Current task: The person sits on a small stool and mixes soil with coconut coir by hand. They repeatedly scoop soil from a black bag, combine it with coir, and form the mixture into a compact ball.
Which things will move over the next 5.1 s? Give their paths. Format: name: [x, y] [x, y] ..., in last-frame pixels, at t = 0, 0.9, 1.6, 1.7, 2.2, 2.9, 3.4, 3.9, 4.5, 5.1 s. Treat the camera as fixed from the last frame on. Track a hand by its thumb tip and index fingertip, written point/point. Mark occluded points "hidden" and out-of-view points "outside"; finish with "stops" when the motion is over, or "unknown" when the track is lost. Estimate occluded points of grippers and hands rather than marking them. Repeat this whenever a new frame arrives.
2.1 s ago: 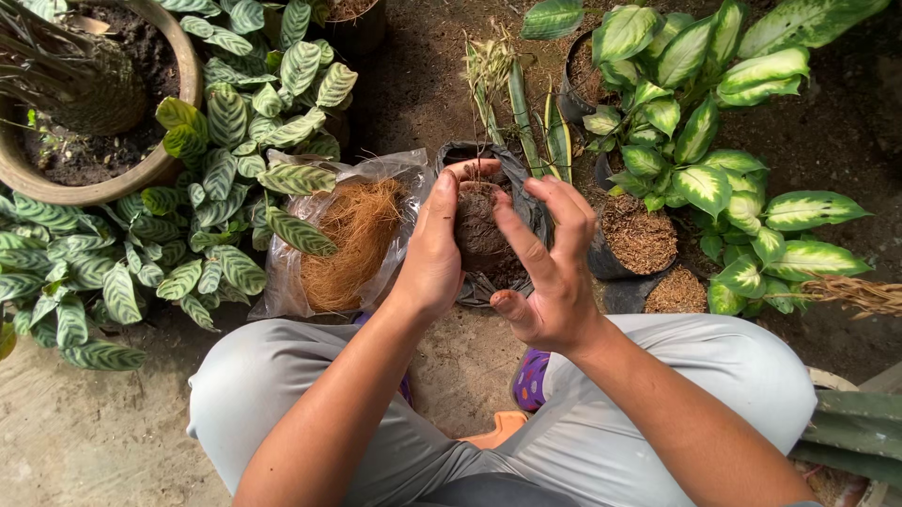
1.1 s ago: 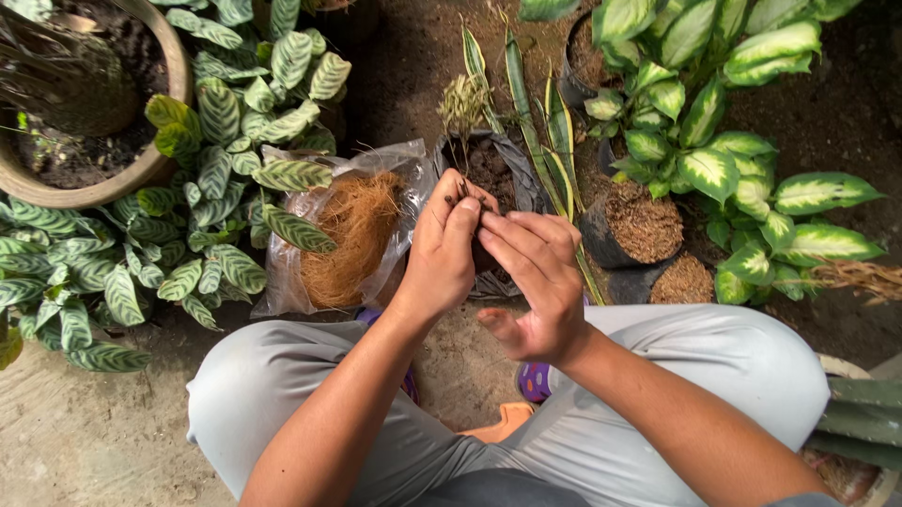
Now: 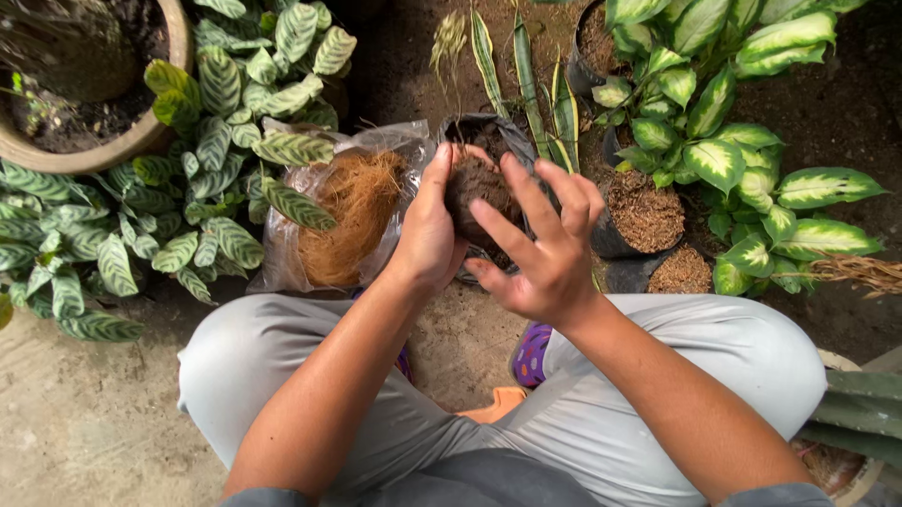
soil ball with a small sprig plant: [478, 199] [498, 194] [516, 197] [522, 197] [547, 179] [531, 179] [521, 181] [502, 172] [460, 178] [458, 177]
left hand: [440, 151]/[480, 159] [471, 162]/[508, 150] [468, 169]/[528, 150] [466, 170]/[529, 147] [519, 196]/[515, 131] [491, 166]/[506, 146] [510, 182]/[508, 154] [501, 165]/[507, 136] [484, 169]/[475, 163] [480, 164]/[468, 161]
right hand: [467, 261]/[479, 206] [488, 243]/[507, 188] [513, 266]/[528, 172] [512, 274]/[524, 181] [550, 207]/[589, 141] [554, 206]/[611, 124] [518, 207]/[555, 154] [531, 202]/[592, 128] [546, 202]/[559, 177] [540, 225]/[552, 193]

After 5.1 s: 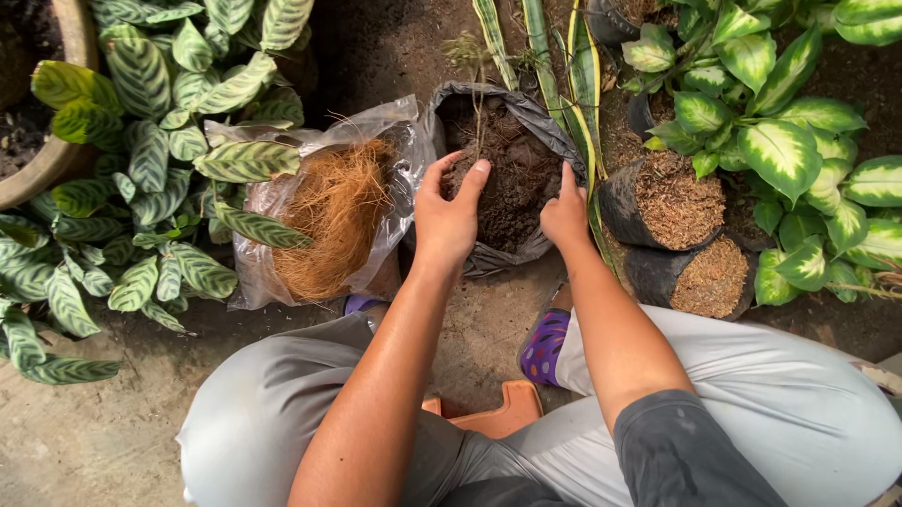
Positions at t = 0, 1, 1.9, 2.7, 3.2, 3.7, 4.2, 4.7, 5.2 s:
soil ball with a small sprig plant: [458, 180] [458, 184] [457, 191] [585, 213] [554, 218] [561, 219] [546, 217] [543, 244] [547, 240]
left hand: [484, 166]/[468, 156] [481, 177]/[461, 165] [487, 183]/[460, 174] [521, 172]/[569, 143] [524, 191]/[554, 163] [525, 192]/[551, 154] [531, 195]/[539, 154] [493, 182]/[561, 173] [507, 200]/[556, 186]
right hand: [554, 202]/[568, 162] [526, 173]/[544, 159] [543, 172]/[558, 150] [610, 230]/[625, 187] [542, 262]/[567, 228] [542, 275]/[560, 217] [542, 268]/[556, 203] [571, 277]/[569, 235] [561, 285]/[561, 233]

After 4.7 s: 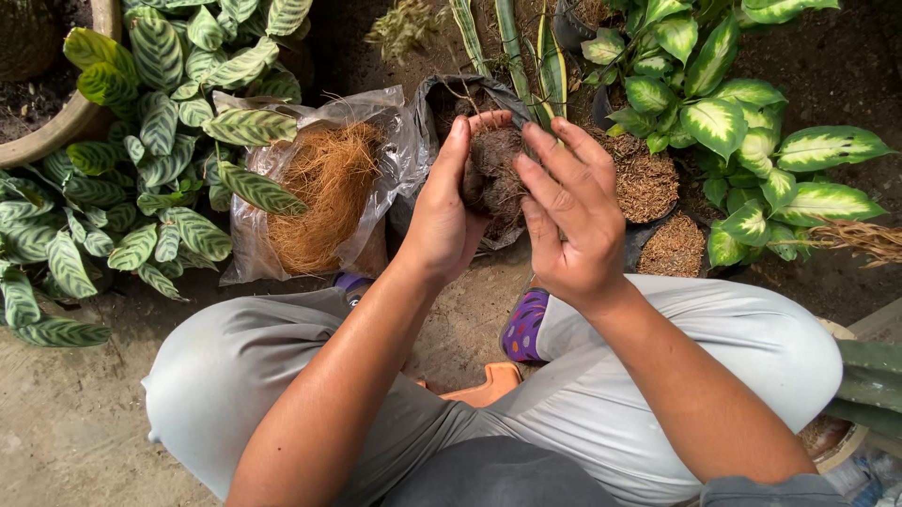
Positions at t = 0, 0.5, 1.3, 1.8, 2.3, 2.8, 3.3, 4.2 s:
soil ball with a small sprig plant: [498, 172] [502, 169] [517, 173] [513, 183] [523, 179] [517, 176] [512, 178] [507, 198]
left hand: [457, 122]/[513, 119] [467, 135]/[511, 132] [483, 140]/[515, 116] [504, 171]/[518, 138] [485, 149]/[512, 123] [486, 155]/[512, 133] [490, 146]/[521, 122] [481, 155]/[516, 157]
right hand: [519, 194]/[515, 152] [512, 201]/[510, 157] [544, 204]/[545, 126] [531, 220]/[528, 164] [564, 220]/[597, 129] [510, 286]/[515, 178] [560, 292]/[533, 166] [500, 289]/[512, 163]

